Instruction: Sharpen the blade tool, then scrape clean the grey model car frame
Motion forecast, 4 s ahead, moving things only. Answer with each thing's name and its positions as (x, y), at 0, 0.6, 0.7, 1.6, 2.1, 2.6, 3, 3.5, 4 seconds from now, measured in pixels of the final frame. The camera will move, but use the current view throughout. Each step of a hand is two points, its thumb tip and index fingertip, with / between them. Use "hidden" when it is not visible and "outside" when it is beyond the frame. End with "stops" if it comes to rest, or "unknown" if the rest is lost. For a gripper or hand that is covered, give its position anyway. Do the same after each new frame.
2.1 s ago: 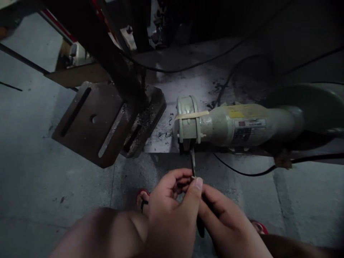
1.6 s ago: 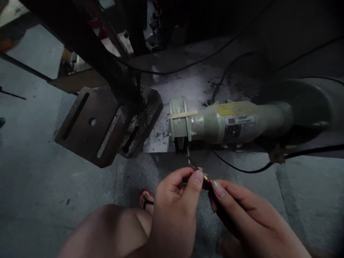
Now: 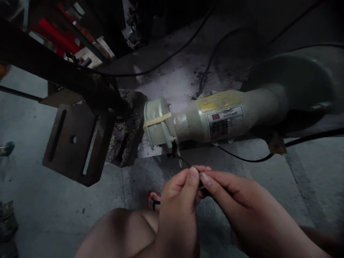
blade tool with dark handle and brass collar: (199, 174) (200, 173) (201, 173) (203, 167) (203, 167) (213, 180) (213, 183) (210, 183) (201, 177)
left hand: (196, 165)/(207, 172) (198, 162)/(209, 169) (199, 161)/(209, 168) (205, 157)/(210, 163) (205, 157)/(211, 163) (207, 173)/(218, 173) (211, 173)/(221, 174) (204, 173)/(214, 173) (192, 167)/(202, 170)
right hand: (198, 174)/(190, 193) (198, 170)/(187, 178) (199, 170)/(187, 178) (200, 164)/(192, 181) (201, 164)/(192, 180) (213, 183)/(199, 178) (212, 186)/(201, 180) (205, 187)/(200, 182) (198, 179)/(187, 184)

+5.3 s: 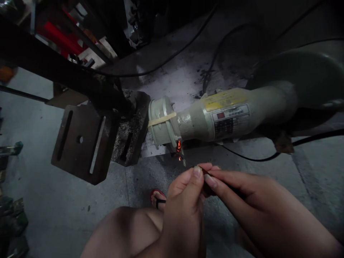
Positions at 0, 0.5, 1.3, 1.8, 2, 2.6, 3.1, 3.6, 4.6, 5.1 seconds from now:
blade tool with dark handle and brass collar: (204, 172) (205, 171) (207, 170) (207, 168) (207, 167) (207, 167) (207, 167) (207, 166) (241, 193) (250, 206)
left hand: (202, 165)/(209, 168) (203, 163)/(211, 166) (204, 160)/(213, 163) (205, 159)/(212, 163) (205, 158)/(212, 161) (205, 158)/(212, 161) (204, 158)/(212, 161) (205, 158)/(212, 161) (241, 192)/(251, 179) (252, 211)/(261, 207)
right hand: (207, 176)/(193, 181) (208, 172)/(194, 183) (205, 168)/(198, 185) (203, 164)/(203, 189) (203, 167)/(203, 190) (205, 168)/(203, 191) (203, 165)/(198, 184) (205, 165)/(204, 188) (236, 197)/(215, 195) (246, 222)/(237, 240)

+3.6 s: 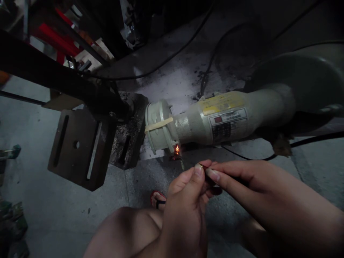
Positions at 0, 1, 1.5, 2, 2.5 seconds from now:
blade tool with dark handle and brass collar: (205, 170) (240, 197) (249, 212) (247, 224) (219, 198)
left hand: (203, 162)/(210, 164) (240, 197)/(250, 183) (251, 217)/(260, 213) (247, 230)/(253, 232) (235, 197)/(222, 198)
right hand: (204, 169)/(203, 192) (235, 201)/(214, 199) (245, 228)/(236, 245) outside (215, 223)/(203, 209)

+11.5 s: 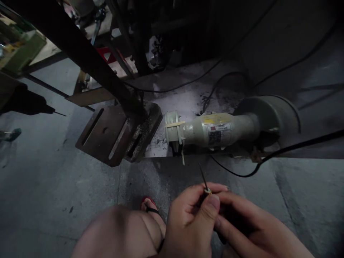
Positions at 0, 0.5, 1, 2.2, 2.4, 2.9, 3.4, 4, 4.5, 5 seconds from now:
blade tool with dark handle and brass collar: (209, 193) (198, 187) (191, 185) (202, 176) (203, 175) (204, 172) (204, 168) (204, 168) stops
left hand: (220, 190)/(223, 190) (199, 172)/(208, 181) (188, 170)/(199, 178) (200, 166)/(208, 172) (201, 165)/(208, 172) (203, 160)/(207, 168) (205, 158)/(208, 166) stops
right hand: (208, 210)/(198, 202) (198, 200)/(188, 193) (188, 192)/(184, 187) (208, 180)/(196, 178) (208, 178)/(195, 175) (208, 178)/(197, 175) (207, 173)/(196, 170) (208, 171)/(196, 169) stops

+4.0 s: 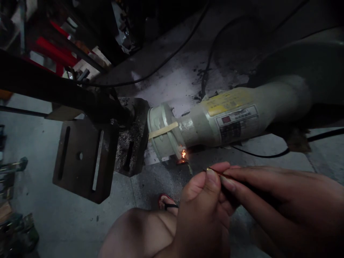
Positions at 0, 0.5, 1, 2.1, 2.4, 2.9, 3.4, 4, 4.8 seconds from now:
blade tool with dark handle and brass collar: (220, 176) (220, 174) (220, 173) (221, 182) (217, 187) (209, 195) (206, 207) (209, 210) (206, 197)
left hand: (219, 167)/(224, 168) (221, 166)/(224, 166) (222, 166)/(223, 165) (215, 171)/(225, 172) (208, 173)/(222, 181) (206, 176)/(218, 186) (196, 181)/(204, 182) (212, 209)/(219, 198) (211, 190)/(219, 189)
right hand: (228, 180)/(210, 175) (226, 181)/(207, 174) (227, 180)/(208, 173) (226, 185)/(210, 176) (217, 188)/(202, 186) (204, 194)/(198, 209) (198, 205)/(199, 220) (199, 225)/(194, 230) (200, 218)/(198, 211)

